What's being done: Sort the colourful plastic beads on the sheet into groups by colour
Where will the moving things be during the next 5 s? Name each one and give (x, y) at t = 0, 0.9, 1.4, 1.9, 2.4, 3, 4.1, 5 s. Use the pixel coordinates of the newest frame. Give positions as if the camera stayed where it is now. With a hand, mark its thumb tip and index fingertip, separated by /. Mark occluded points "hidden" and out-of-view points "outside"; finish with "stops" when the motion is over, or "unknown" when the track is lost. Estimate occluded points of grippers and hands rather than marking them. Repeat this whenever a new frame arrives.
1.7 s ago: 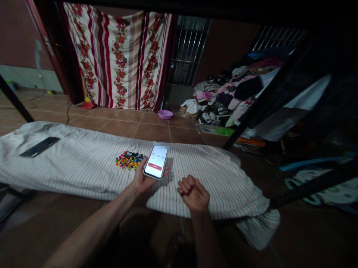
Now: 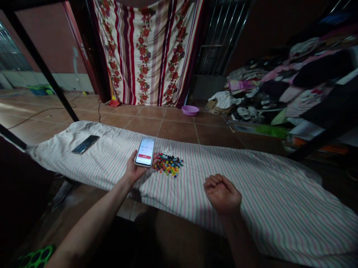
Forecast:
smartphone with lit screen: (145, 151) (131, 139) (130, 138) (128, 140) stops
left hand: (137, 151)/(149, 150) (124, 139)/(134, 138) (123, 137)/(132, 136) (116, 140)/(126, 141) (110, 141)/(116, 143) (118, 140)/(120, 143) (171, 174)/(171, 160) (167, 171)/(164, 159)
right hand: (220, 179)/(222, 182) (209, 175)/(211, 180) (206, 175)/(209, 180) (207, 176)/(210, 181) (208, 175)/(211, 181) (217, 178)/(219, 182) (184, 175)/(186, 176) (177, 161)/(172, 158)

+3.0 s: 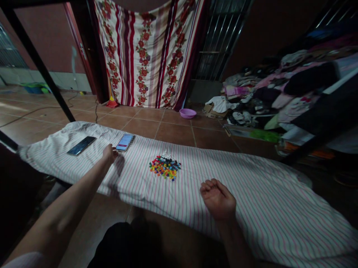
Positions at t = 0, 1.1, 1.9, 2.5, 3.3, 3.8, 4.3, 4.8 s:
left hand: (117, 142)/(118, 145) (169, 177)/(170, 163) (165, 174)/(162, 162) unknown
right hand: (215, 182)/(216, 186) (182, 179)/(184, 179) (176, 164)/(170, 161) (167, 167)/(162, 163) (171, 184)/(171, 169) (169, 177)/(168, 165) (167, 168)/(164, 162) (178, 158)/(175, 156)

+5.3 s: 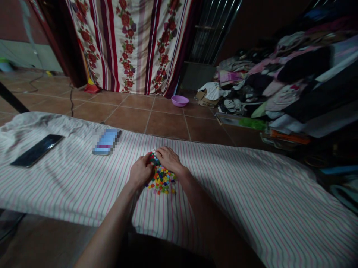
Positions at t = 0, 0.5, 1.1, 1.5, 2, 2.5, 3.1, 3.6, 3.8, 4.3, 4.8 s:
right hand: (157, 153)/(155, 153) (160, 169)/(152, 168) (179, 174)/(173, 170) (181, 176)/(172, 166) (172, 176)/(161, 164) (176, 182)/(165, 182) (174, 183)/(161, 177) (172, 174)/(161, 165) (168, 174)/(158, 164) (174, 180)/(162, 178) (175, 191)/(166, 196)

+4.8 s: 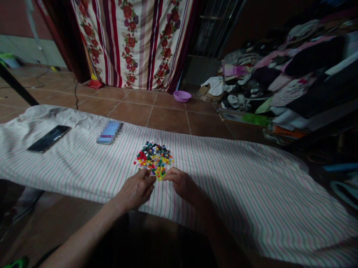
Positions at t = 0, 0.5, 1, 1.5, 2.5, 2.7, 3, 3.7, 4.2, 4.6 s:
left hand: (151, 185)/(155, 182) (152, 169)/(155, 164) (148, 157)/(147, 147) (157, 157)/(157, 149) (157, 153)/(153, 143) (162, 151)/(158, 143) (168, 157)/(163, 147) (153, 166)/(155, 156) (153, 155)/(154, 147) (157, 173)/(160, 160)
right hand: (170, 176)/(162, 180) (166, 168)/(155, 164) (171, 161)/(163, 153) (165, 169)/(156, 159) (176, 163)/(170, 158) (179, 161)/(171, 156) (179, 162)/(171, 156) (180, 163)/(172, 159) (175, 163)/(168, 159) (176, 163)/(173, 163)

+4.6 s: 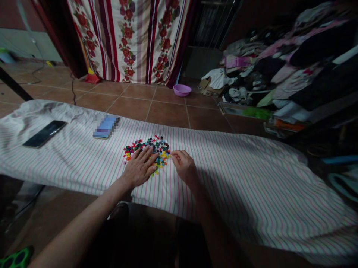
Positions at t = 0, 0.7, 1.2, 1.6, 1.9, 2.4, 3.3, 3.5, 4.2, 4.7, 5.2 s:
small green bead: hidden hidden hidden hidden hidden hidden hidden hidden hidden (172, 157) (201, 177)
left hand: (154, 167)/(158, 154) (170, 169)/(172, 155) (158, 167)/(163, 156) (150, 161)/(152, 151) (157, 170)/(161, 158) (162, 172)/(165, 161) (170, 179)/(171, 169) (169, 179)/(172, 170) (164, 176)/(166, 174) (165, 173)/(167, 170) (171, 182)/(174, 180)
right hand: (173, 156)/(170, 156) (177, 155)/(171, 153) (177, 156)/(171, 155) (178, 158)/(175, 157) (177, 157)/(174, 158) (173, 158)/(173, 158) (175, 158)/(173, 160) (174, 160)/(173, 161) (174, 160)/(171, 159) (175, 162)/(173, 162) (203, 179)/(200, 178)

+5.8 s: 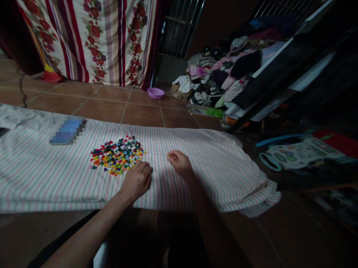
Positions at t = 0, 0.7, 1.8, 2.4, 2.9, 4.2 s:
small green bead: (167, 156) (162, 135) stops
small orange bead: hidden hidden (146, 151) (153, 148) (175, 135) (176, 135)
right hand: (169, 158)/(168, 157) (163, 136)/(160, 135) (148, 151)/(147, 150) (154, 150)/(152, 150) (174, 137)/(173, 137) (177, 136)/(174, 137)

